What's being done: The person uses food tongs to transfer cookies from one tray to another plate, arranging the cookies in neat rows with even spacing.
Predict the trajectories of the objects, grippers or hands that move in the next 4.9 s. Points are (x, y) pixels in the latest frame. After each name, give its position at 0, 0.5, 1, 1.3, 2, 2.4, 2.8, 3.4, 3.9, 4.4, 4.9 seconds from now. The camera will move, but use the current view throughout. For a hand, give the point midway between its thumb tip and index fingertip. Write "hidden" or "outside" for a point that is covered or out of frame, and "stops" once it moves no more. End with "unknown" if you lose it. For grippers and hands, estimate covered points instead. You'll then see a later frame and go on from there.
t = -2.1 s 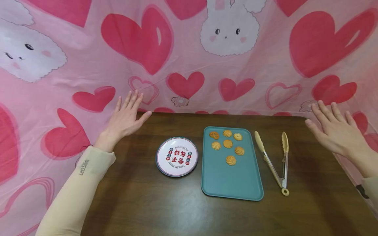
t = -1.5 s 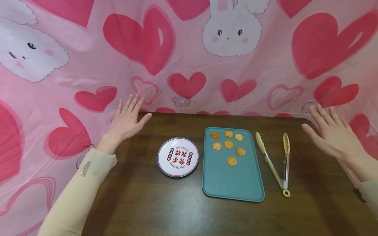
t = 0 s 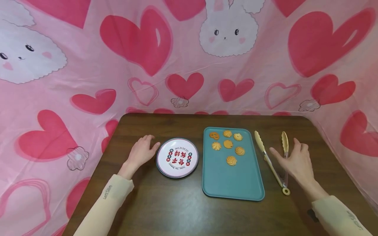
metal tongs with yellow tips: (277, 163) (277, 163) (277, 163) (276, 163) (276, 161) (277, 158) (278, 153) (276, 146) (271, 146) (263, 153) (262, 154)
left hand: (155, 142) (156, 149) (158, 152) stops
right hand: (287, 145) (283, 152) (280, 155) (280, 157) (279, 157) (280, 156) (282, 151) (279, 148) (274, 148) (267, 154) (265, 157)

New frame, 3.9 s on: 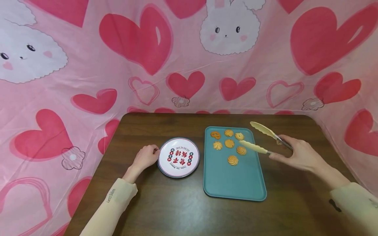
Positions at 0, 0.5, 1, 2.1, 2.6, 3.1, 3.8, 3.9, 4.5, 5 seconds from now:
metal tongs with yellow tips: (273, 146) (265, 153) (264, 154) (263, 154) (262, 153) (252, 143) (221, 138) (217, 138) (199, 140) (192, 143)
golden swirl cookie: (242, 151) (242, 151) (242, 151) (241, 150) (241, 148) (230, 140) (200, 138) (197, 138) (182, 142) (176, 145)
right hand: (276, 148) (269, 154) (267, 157) (266, 158) (265, 156) (255, 146) (223, 140) (220, 140) (202, 142) (194, 144)

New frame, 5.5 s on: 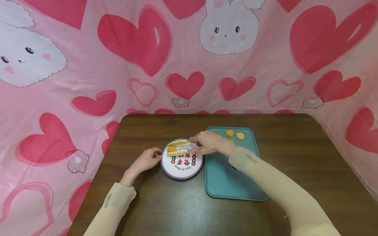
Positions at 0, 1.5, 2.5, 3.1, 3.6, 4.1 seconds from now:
metal tongs with yellow tips: (188, 147) (189, 144) (227, 129) (247, 144) (255, 157) (256, 162)
right hand: (190, 148) (192, 145) (230, 131) (252, 146) (259, 159) (259, 164)

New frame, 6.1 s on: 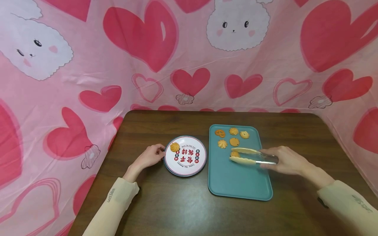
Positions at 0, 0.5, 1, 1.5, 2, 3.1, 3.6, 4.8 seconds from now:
metal tongs with yellow tips: (258, 158) (251, 151) (235, 147) (216, 148) (204, 152) (192, 156) (190, 157) (192, 154)
golden swirl cookie: (235, 155) (229, 149) (214, 148) (197, 150) (186, 154) (175, 158) stops
right hand: (261, 160) (255, 155) (238, 151) (220, 152) (208, 154) (194, 158) (192, 158) (195, 155)

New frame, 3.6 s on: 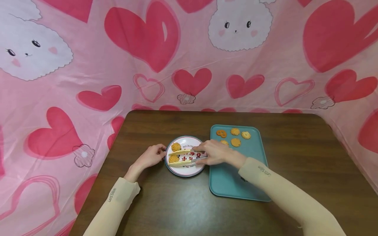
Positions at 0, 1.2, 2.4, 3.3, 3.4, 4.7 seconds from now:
metal tongs with yellow tips: (191, 157) (193, 154) (249, 129) (265, 135) (265, 137) (265, 139)
right hand: (193, 158) (196, 155) (253, 130) (269, 137) (270, 138) (270, 142)

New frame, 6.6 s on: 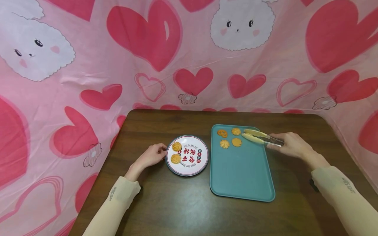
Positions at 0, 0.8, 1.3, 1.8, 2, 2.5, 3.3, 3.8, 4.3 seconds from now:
metal tongs with yellow tips: (266, 139) (269, 139) (268, 139) (259, 132) (252, 131) (232, 131) (211, 139) (206, 141) (204, 141)
pale yellow flower cookie: (247, 134) (250, 135) (250, 134) (240, 129) (232, 128) (214, 130) (195, 139) (191, 142) (189, 141)
right hand: (271, 141) (275, 142) (274, 141) (265, 135) (257, 134) (238, 134) (215, 142) (209, 144) (207, 143)

